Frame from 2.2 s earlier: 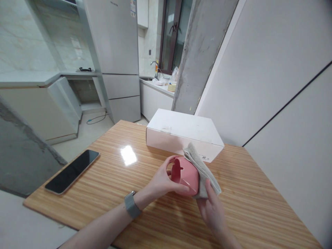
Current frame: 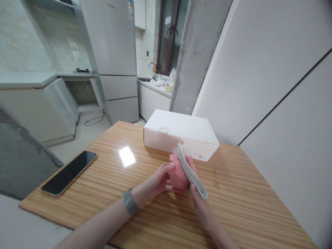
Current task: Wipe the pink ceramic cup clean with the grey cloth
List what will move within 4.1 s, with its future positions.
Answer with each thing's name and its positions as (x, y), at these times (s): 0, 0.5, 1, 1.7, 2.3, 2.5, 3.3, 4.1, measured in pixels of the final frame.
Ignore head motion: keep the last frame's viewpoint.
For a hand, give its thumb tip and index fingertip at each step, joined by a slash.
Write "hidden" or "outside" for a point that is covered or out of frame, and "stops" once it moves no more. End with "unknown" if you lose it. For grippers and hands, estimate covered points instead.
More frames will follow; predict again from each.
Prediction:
pink ceramic cup: (179, 173) (182, 172) (180, 173) (177, 171) (181, 174) (182, 174) (175, 163) (182, 173)
folded grey cloth: (191, 173) (198, 168) (195, 170) (193, 172) (195, 169) (195, 170) (195, 175) (199, 174)
left hand: (174, 165)/(179, 166) (181, 182)/(173, 157) (175, 167)/(179, 167) (170, 161)/(180, 166) (175, 167)/(182, 166) (179, 173)/(178, 163) (178, 171)/(167, 151) (187, 187)/(176, 158)
right hand: (189, 182)/(185, 166) (202, 174)/(192, 166) (195, 178)/(188, 168) (193, 179)/(187, 170) (195, 172)/(185, 164) unknown

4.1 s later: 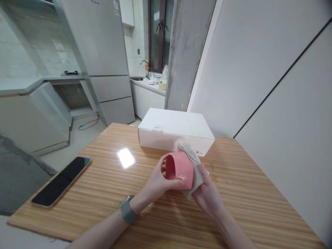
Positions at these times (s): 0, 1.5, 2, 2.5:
pink ceramic cup: (179, 171) (176, 168) (224, 177) (226, 176)
folded grey cloth: (196, 170) (240, 229) stops
left hand: (185, 184)/(173, 156) (184, 178)/(171, 151) (238, 192)/(219, 157) (240, 193)/(222, 158)
right hand: (200, 161)/(183, 158) (249, 217)/(258, 209) (271, 238)/(278, 226) unknown

